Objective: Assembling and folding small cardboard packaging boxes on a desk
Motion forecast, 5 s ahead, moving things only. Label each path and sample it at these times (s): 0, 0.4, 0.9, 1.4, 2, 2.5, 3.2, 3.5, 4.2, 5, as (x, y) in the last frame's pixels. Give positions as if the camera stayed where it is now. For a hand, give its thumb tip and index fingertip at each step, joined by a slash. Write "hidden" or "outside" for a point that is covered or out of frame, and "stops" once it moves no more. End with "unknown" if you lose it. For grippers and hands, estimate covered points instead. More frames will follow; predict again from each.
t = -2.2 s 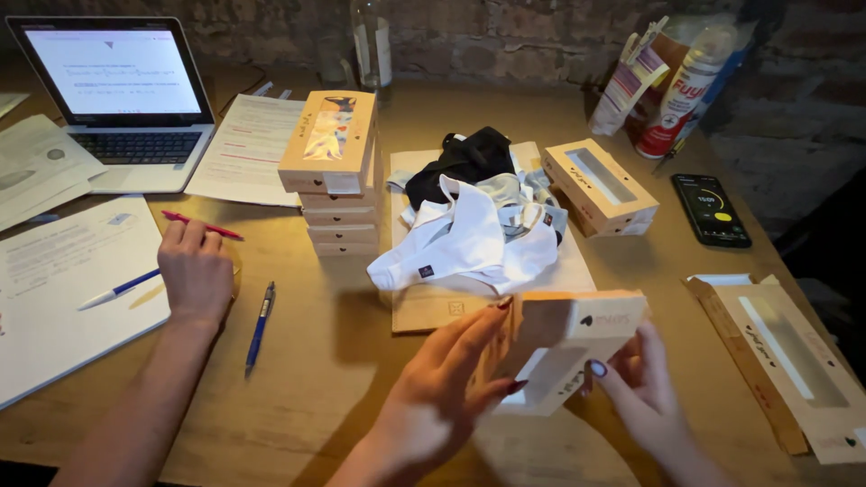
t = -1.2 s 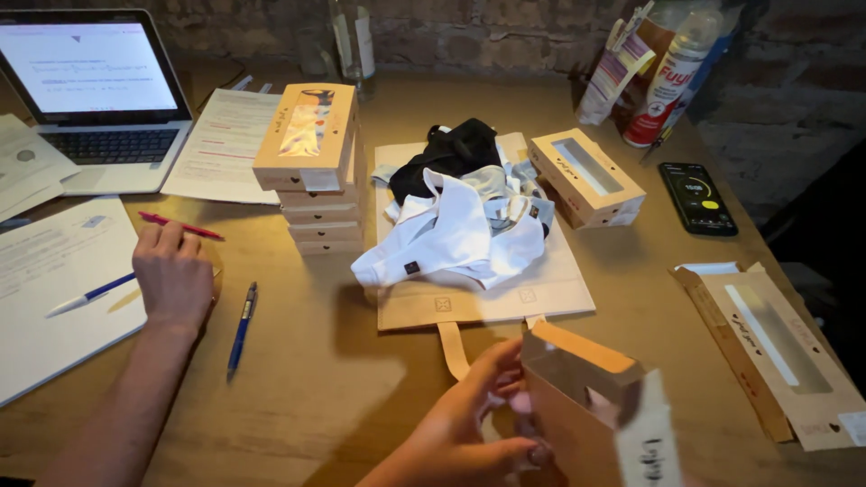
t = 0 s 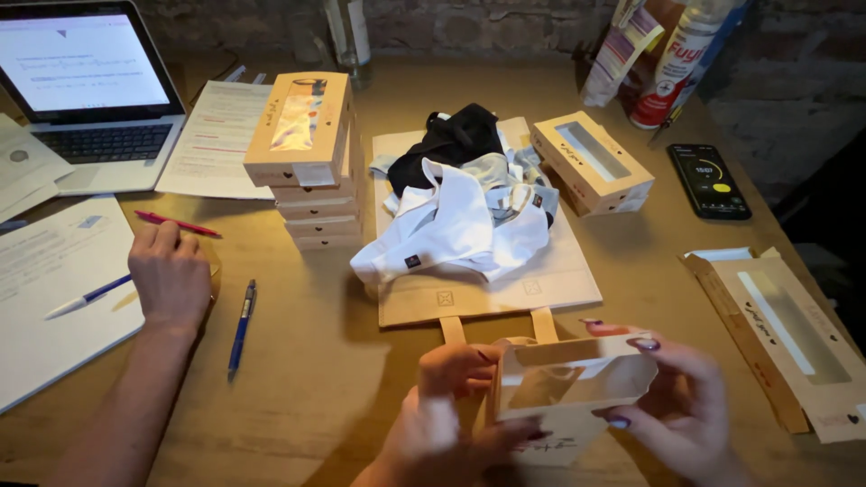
kraft cardboard window box: (566, 395) (570, 388) (581, 393) (568, 378) (569, 383) (566, 388) (562, 386) stops
left hand: (531, 434)/(481, 360) (516, 440)/(520, 375) (525, 446)/(518, 396) (516, 431)/(509, 338) (520, 418)/(505, 369) (518, 417)/(503, 372) (519, 418)/(500, 358) (516, 414)/(498, 357) (519, 408)/(509, 368) (515, 417)/(496, 380)
right hand: (615, 414)/(647, 356) (620, 419)/(636, 317) (647, 427)/(696, 377) (624, 414)/(620, 387) (621, 405)/(625, 361) (622, 406)/(621, 362) (622, 405)/(642, 358) (621, 405)/(635, 341) (621, 406)/(634, 378) (613, 398)/(636, 360)

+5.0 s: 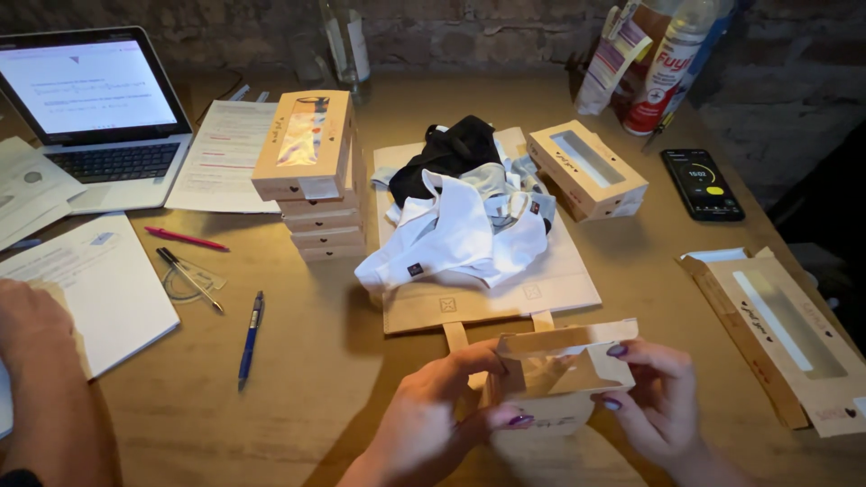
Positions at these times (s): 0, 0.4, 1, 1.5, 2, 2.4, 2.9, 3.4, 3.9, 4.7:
left hand: (514, 413)/(495, 378) (514, 415)/(508, 365) (516, 394)/(507, 375) (513, 379)/(522, 333) (512, 381)/(510, 339) (511, 382)/(520, 339) (512, 382)/(519, 331) (498, 390)/(520, 367) (517, 376)/(511, 319) (524, 394)/(524, 386)
right hand: (611, 396)/(633, 358) (617, 399)/(642, 368) (605, 388)/(624, 391) (601, 387)/(614, 390) (602, 384)/(604, 397) (596, 384)/(596, 394) (597, 381)/(599, 390) (604, 385)/(624, 349) (611, 389)/(645, 337) (610, 397)/(639, 370)

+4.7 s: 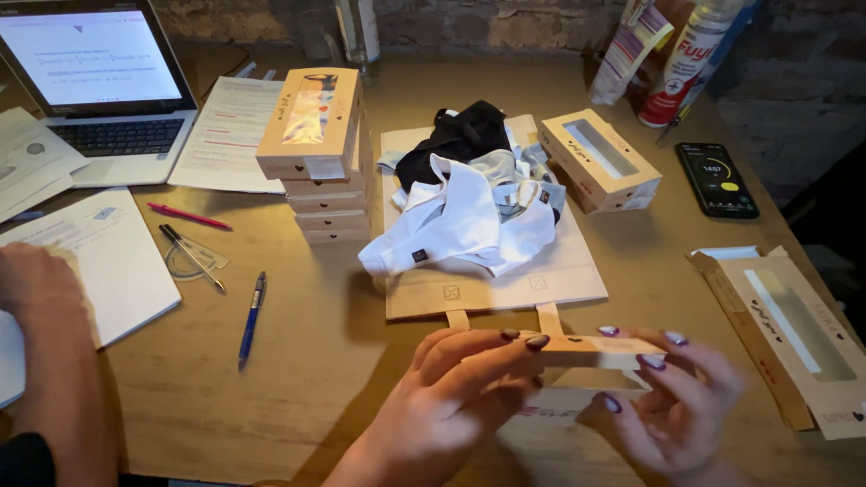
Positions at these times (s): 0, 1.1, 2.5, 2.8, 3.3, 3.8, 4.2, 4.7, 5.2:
kraft cardboard window box: (575, 379) (562, 377) (554, 380) (556, 380) (558, 379) (561, 386) (573, 391) (578, 402) (566, 382)
left hand: (530, 386)/(531, 378) (518, 382)/(519, 373) (503, 375)/(504, 379) (503, 374)/(504, 379) (501, 379)/(497, 361) (516, 400)/(494, 315) (524, 415)/(513, 326) (522, 427)/(523, 341) (515, 422)/(517, 348)
right hand: (617, 393)/(650, 366) (626, 393)/(635, 375) (623, 397)/(632, 386) (627, 400)/(632, 387) (615, 395)/(627, 386) (603, 401)/(633, 346) (679, 275)/(678, 251) (599, 204)/(604, 170) (589, 180)/(612, 149)

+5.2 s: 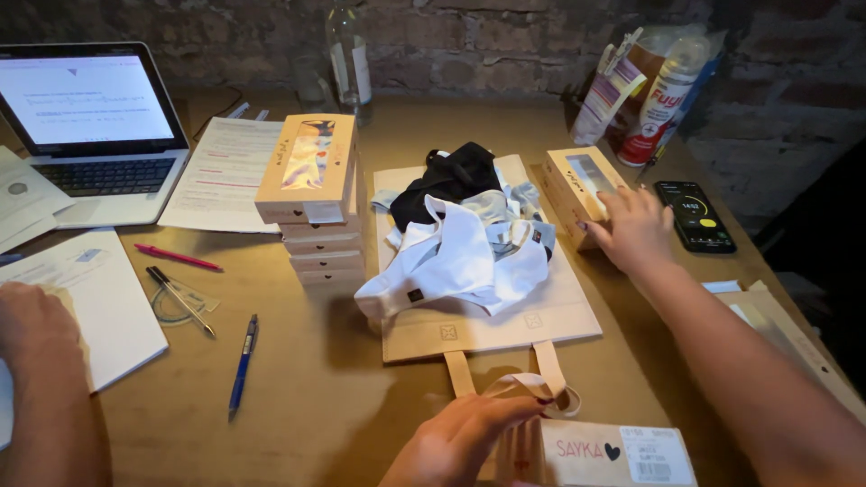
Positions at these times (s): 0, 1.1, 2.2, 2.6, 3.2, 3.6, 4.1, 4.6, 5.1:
kraft cardboard window box: (606, 457) (718, 205) (602, 169) (608, 182) stops
kraft cardboard window box: (778, 331) (778, 331) (778, 331) (778, 331) (799, 389) (795, 385) (649, 434) (504, 415) (526, 390)
stack of two kraft window boxes: (589, 192) (598, 224) stops
left hand: (539, 486)/(534, 404) (545, 472)/(519, 417) (543, 461)/(560, 476) (550, 464)/(554, 475) (556, 481)/(560, 477) (556, 478)/outside outside/(569, 486) outside/(500, 486) outside/(494, 399)
right hand: (583, 222)/(602, 192) (797, 249)/(811, 187) (645, 208)/(632, 182) (663, 226)/(670, 197) (742, 388)/(778, 318) (756, 378)/(792, 307) outside/(684, 337) (567, 485)/(595, 374) (552, 451)/(629, 361)

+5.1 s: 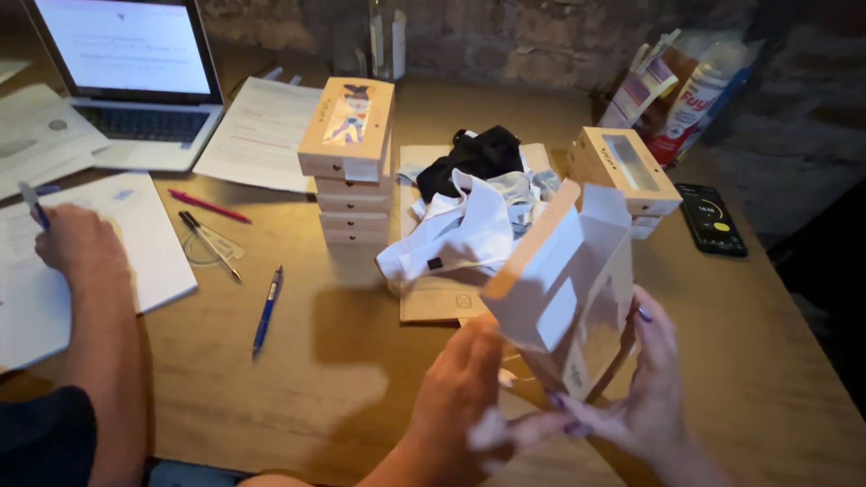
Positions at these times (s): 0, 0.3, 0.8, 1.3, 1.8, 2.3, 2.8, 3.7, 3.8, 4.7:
kraft cardboard window box: (568, 291) (574, 322) (628, 359) (617, 372) (623, 388) (607, 370) (597, 364) (579, 358) (619, 330) (619, 269)
left hand: (575, 422)/(518, 334) (550, 390)/(499, 324) (565, 418)/(531, 318) (548, 421)/(570, 373) (550, 418)/(558, 372) (545, 399)/(530, 346) (535, 401)/(548, 367) (481, 340)/(461, 295) (452, 315)/(412, 263) (414, 302)/(373, 266)
right hand: (560, 396)/(645, 310) (537, 390)/(627, 356) (655, 413)/(715, 344) (642, 422)/(660, 384) (635, 441)/(657, 431) (668, 344)/(641, 321) (650, 401)/(632, 355) (680, 336)/(686, 305) (657, 300)/(627, 272) (714, 292)/(724, 282)

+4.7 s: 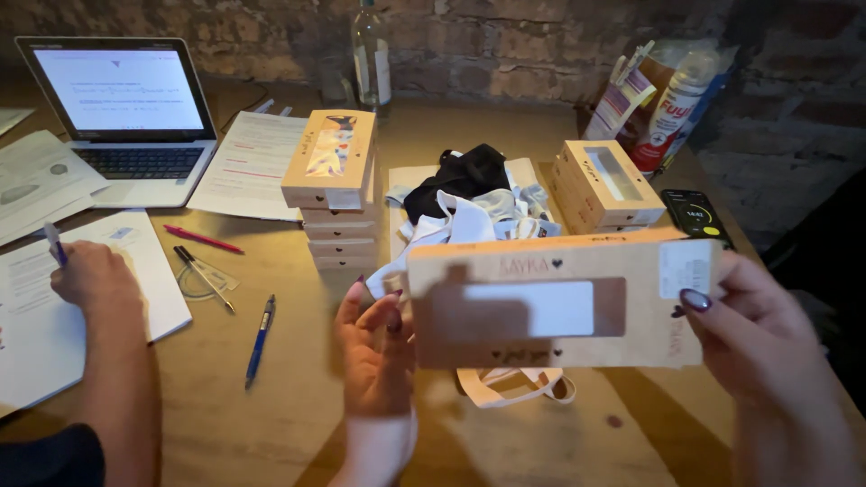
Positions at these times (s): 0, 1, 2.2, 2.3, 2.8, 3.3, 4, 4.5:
kraft cardboard window box: (558, 300) (566, 382) (577, 419) (584, 429) (582, 415) (569, 396) (552, 391) (546, 398)
left hand: (395, 327)/(358, 293) (520, 420)/(510, 356) (561, 456)/(540, 412) (543, 419)/(552, 412) (561, 471)/(550, 393) (525, 426)/(537, 418) (513, 398)/(506, 357) (512, 391)/(527, 381)
right hand: (691, 303)/(700, 293) (672, 403)/(689, 317) (627, 452)/(612, 381) (617, 463)/(590, 395) (631, 467)/(620, 452) (618, 376)/(601, 347) (619, 377)/(578, 367) (614, 390)/(575, 381)

